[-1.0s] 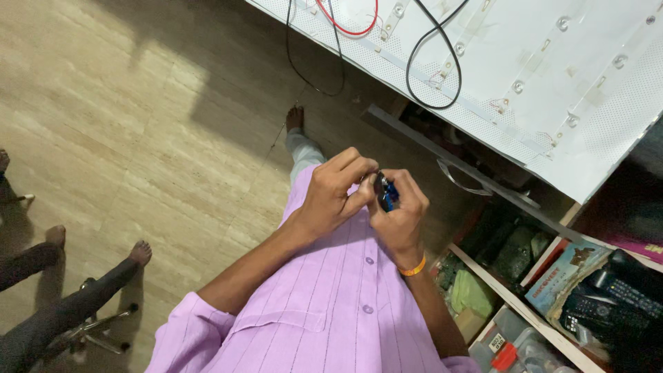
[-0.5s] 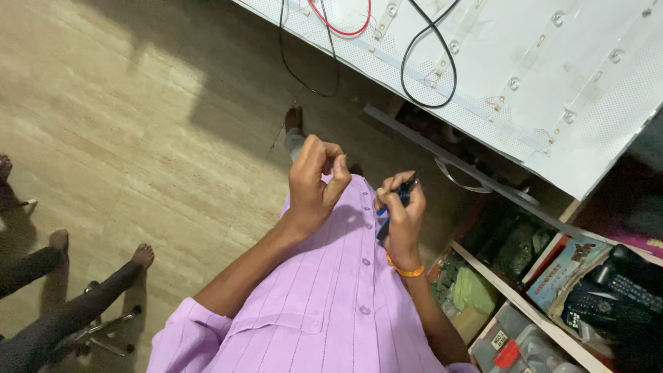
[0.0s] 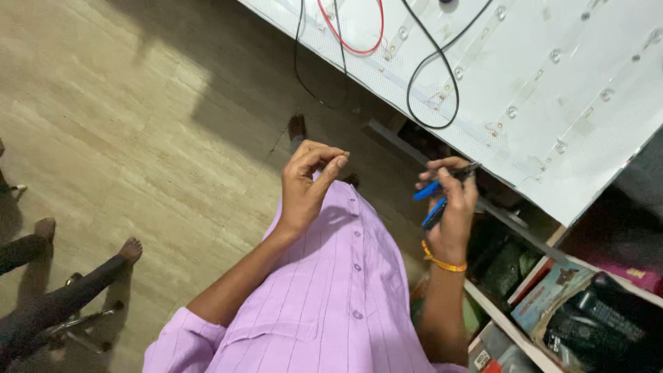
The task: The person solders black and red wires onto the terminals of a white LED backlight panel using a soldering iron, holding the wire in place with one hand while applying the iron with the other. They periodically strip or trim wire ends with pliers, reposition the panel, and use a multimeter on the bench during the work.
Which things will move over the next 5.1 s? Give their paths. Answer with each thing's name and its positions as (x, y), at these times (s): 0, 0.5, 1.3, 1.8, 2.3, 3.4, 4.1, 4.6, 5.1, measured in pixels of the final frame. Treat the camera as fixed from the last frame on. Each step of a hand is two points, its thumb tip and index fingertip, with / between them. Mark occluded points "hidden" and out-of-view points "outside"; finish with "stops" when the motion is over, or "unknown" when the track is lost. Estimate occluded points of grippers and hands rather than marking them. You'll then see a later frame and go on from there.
blue-handled cutting pliers: (443, 192) hidden hidden (513, 62) stops
short thin wire piece: (348, 154) (351, 89) outside (353, 14) (364, 13) (337, 16) (333, 12) outside (277, 8)
left hand: (342, 159)/(343, 155) (331, 71)/(334, 68) outside (351, 8)/(352, 23) (356, 7)/(362, 22) (323, 3)/(326, 14) (314, 27)/outside (268, 2)/outside (271, 9)/(268, 8)
right hand: (444, 168)/(449, 161) (495, 24)/(522, 11) outside (364, 12)/(359, 9) (373, 21)/(371, 12) (348, 26)/(351, 18) (333, 40)/(334, 48) outside outside

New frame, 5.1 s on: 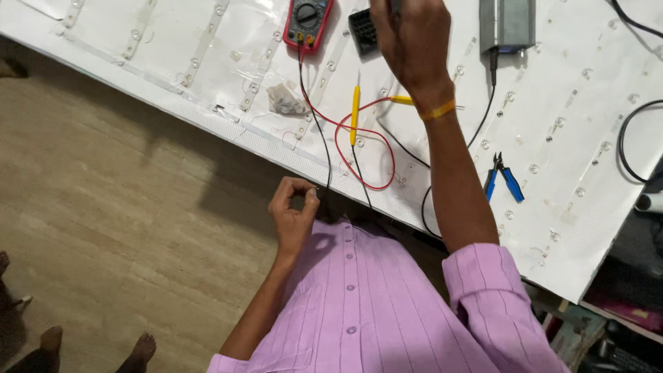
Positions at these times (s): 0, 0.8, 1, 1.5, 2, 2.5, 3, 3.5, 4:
green and black soldering iron: (395, 8) (494, 194) (487, 194) (472, 179) (459, 177) (456, 175) (459, 174) (467, 176) (476, 181)
short thin wire piece: (317, 189) (423, 140) (425, 137) (428, 135) stops
left hand: (312, 190)/(310, 190) (420, 142)/(420, 138) (422, 141)/(422, 137) (424, 142)/(424, 135) (428, 138)/(426, 132) stops
right hand: (406, 17)/(390, 4) (489, 206)/(489, 191) (481, 191)/(482, 183) (454, 175)/(464, 171) (441, 168)/(453, 166) (437, 165)/(450, 164) (442, 165)/(453, 164) (455, 167)/(461, 167) (460, 177)/(472, 175)

